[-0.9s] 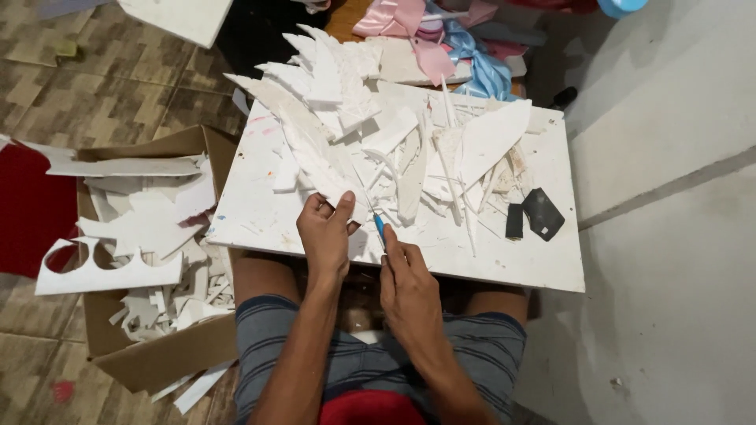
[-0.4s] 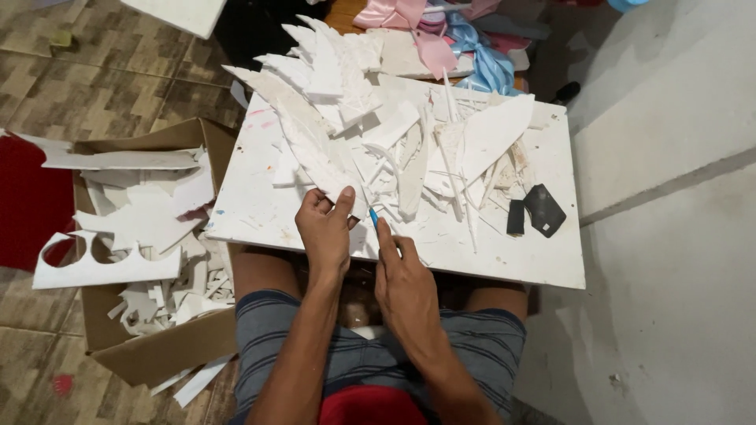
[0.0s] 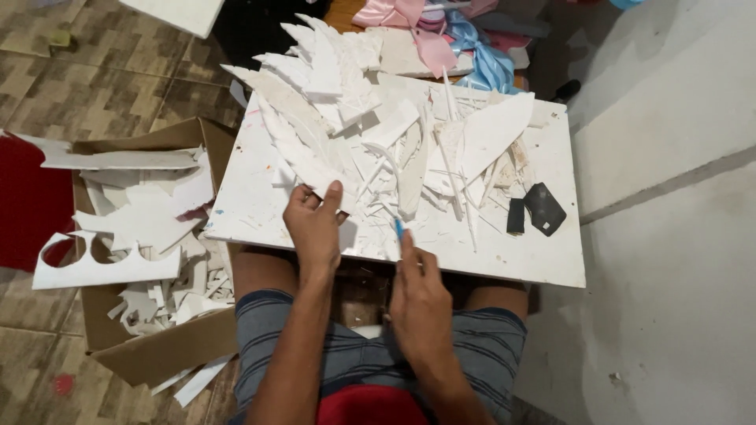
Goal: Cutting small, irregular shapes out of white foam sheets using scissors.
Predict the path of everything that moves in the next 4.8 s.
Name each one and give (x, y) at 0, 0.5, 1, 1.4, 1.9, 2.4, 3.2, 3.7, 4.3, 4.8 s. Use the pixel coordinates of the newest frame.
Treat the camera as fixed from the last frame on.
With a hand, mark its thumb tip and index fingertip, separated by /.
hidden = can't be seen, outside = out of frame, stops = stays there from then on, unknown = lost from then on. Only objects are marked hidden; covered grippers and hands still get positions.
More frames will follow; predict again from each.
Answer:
blue utility knife: (399, 230) (416, 183) (391, 222) (393, 228) (396, 247) (409, 188) (373, 234) (406, 240) (456, 189) (467, 193)
curved white foam feather: (301, 157) (337, 162) (322, 156) (321, 159) (327, 159) (327, 161) (297, 160) (298, 160) (418, 193) (420, 194)
left hand: (335, 187)/(324, 188) (367, 188)/(356, 186) (352, 187)/(343, 188) (351, 185)/(343, 185) (354, 186)/(338, 203) (360, 188)/(353, 195) (333, 185)/(322, 196) (331, 184)/(326, 197) (392, 214)/(388, 203) (392, 202)/(389, 201)
right hand: (402, 271)/(404, 231) (383, 198)/(415, 181) (392, 246)/(399, 221) (393, 253)/(399, 226) (395, 268)/(405, 234) (395, 204)/(411, 188) (378, 264)/(379, 228) (396, 255)/(409, 225) (426, 201)/(444, 189) (436, 200)/(457, 192)

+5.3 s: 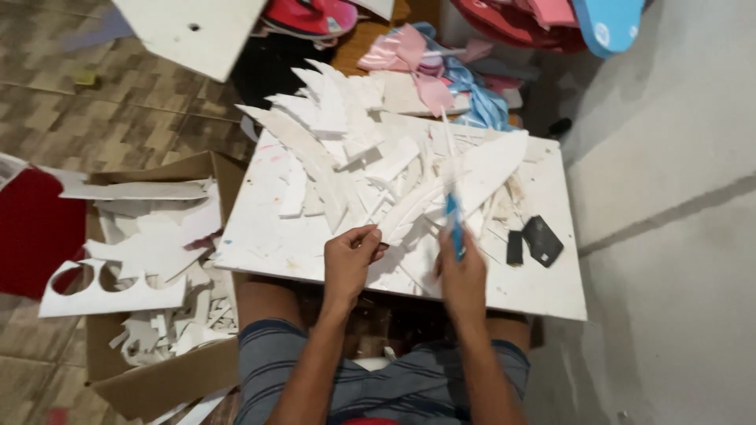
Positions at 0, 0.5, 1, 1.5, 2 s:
blue utility knife: (454, 220) (394, 245) (391, 265) (389, 251) (379, 252)
curved white foam feather: (413, 204) (413, 197) (401, 195) (396, 190) (393, 191)
left hand: (379, 234)/(376, 228) (374, 230)/(374, 227) (367, 227)/(368, 226) stops
right hand: (445, 232)/(445, 229) (397, 268)/(400, 237) (394, 295)/(397, 263) (394, 289)/(394, 248) (390, 292)/(383, 254)

